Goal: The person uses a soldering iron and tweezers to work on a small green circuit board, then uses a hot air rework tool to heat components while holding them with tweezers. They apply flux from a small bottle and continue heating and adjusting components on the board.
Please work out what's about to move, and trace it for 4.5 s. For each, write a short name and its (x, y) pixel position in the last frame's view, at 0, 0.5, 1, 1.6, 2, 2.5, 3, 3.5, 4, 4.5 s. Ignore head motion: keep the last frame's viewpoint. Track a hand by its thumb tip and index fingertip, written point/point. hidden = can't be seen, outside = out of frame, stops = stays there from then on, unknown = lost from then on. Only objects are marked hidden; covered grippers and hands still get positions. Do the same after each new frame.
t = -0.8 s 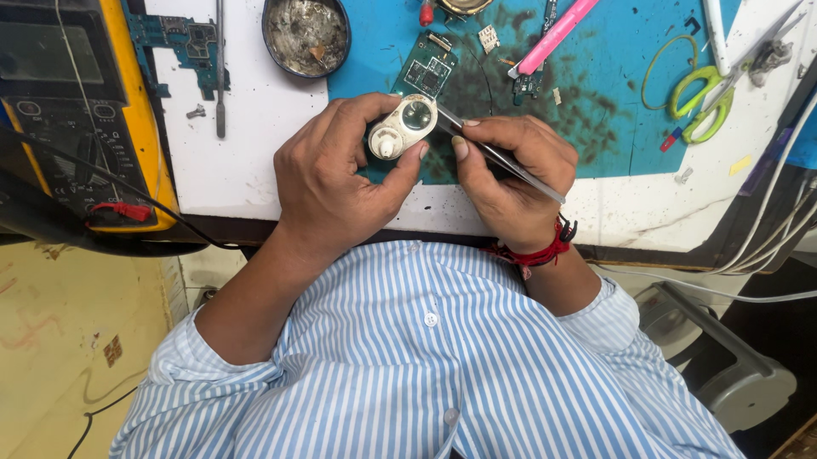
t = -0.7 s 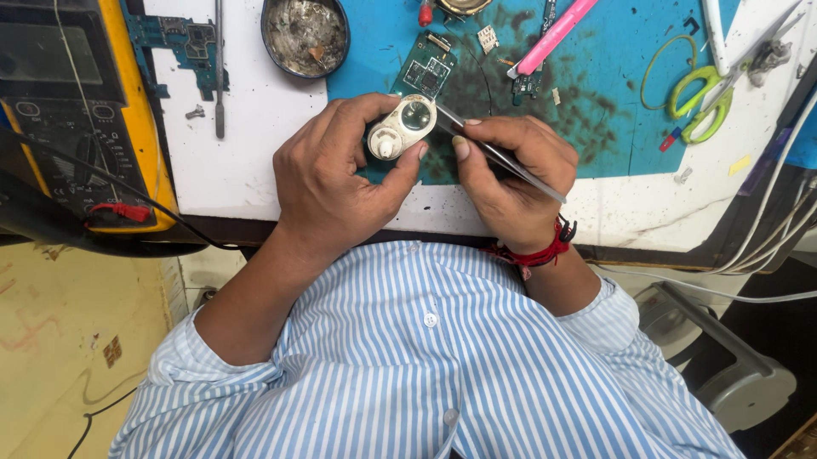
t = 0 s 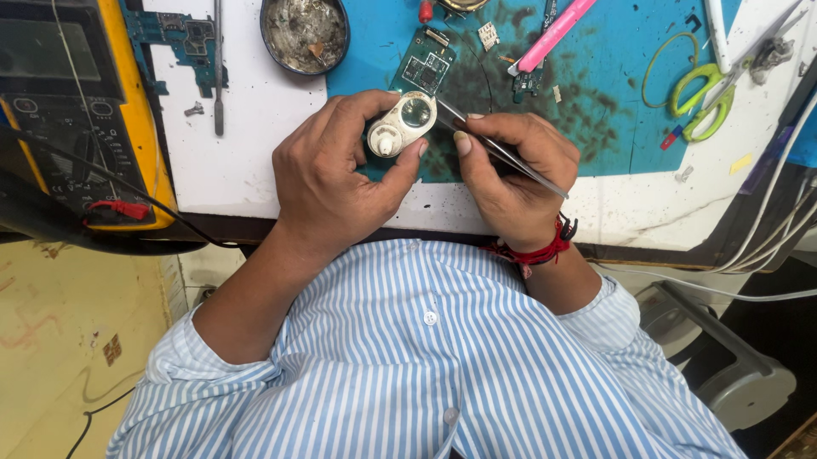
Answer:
white magnifying loupe: (401, 124) (401, 123) (401, 124) (402, 123) (401, 124) (402, 124) (401, 121) (319, 85) (324, 63) (324, 63)
metal tweezers: (500, 149) (500, 148) (500, 151) (500, 150) (500, 150) (502, 148) (504, 145) (512, 130) (498, 134) (496, 139)
left hand: (423, 141)/(395, 102) (421, 139)/(394, 103) (421, 141)/(394, 102) (422, 141)/(395, 102) (422, 140)/(395, 102) (423, 142)/(394, 104) (419, 139)/(392, 103) (337, 111)/(299, 69) (406, 152)/(381, 121) (409, 152)/(382, 121)
right hand: (464, 135)/(475, 121) (466, 133)/(476, 118) (466, 135)/(475, 122) (466, 135)/(475, 121) (466, 134)/(477, 121) (468, 135)/(478, 122) (467, 134)/(478, 122) (483, 116)/(494, 103) (466, 121)/(476, 109) (465, 123)/(476, 111)

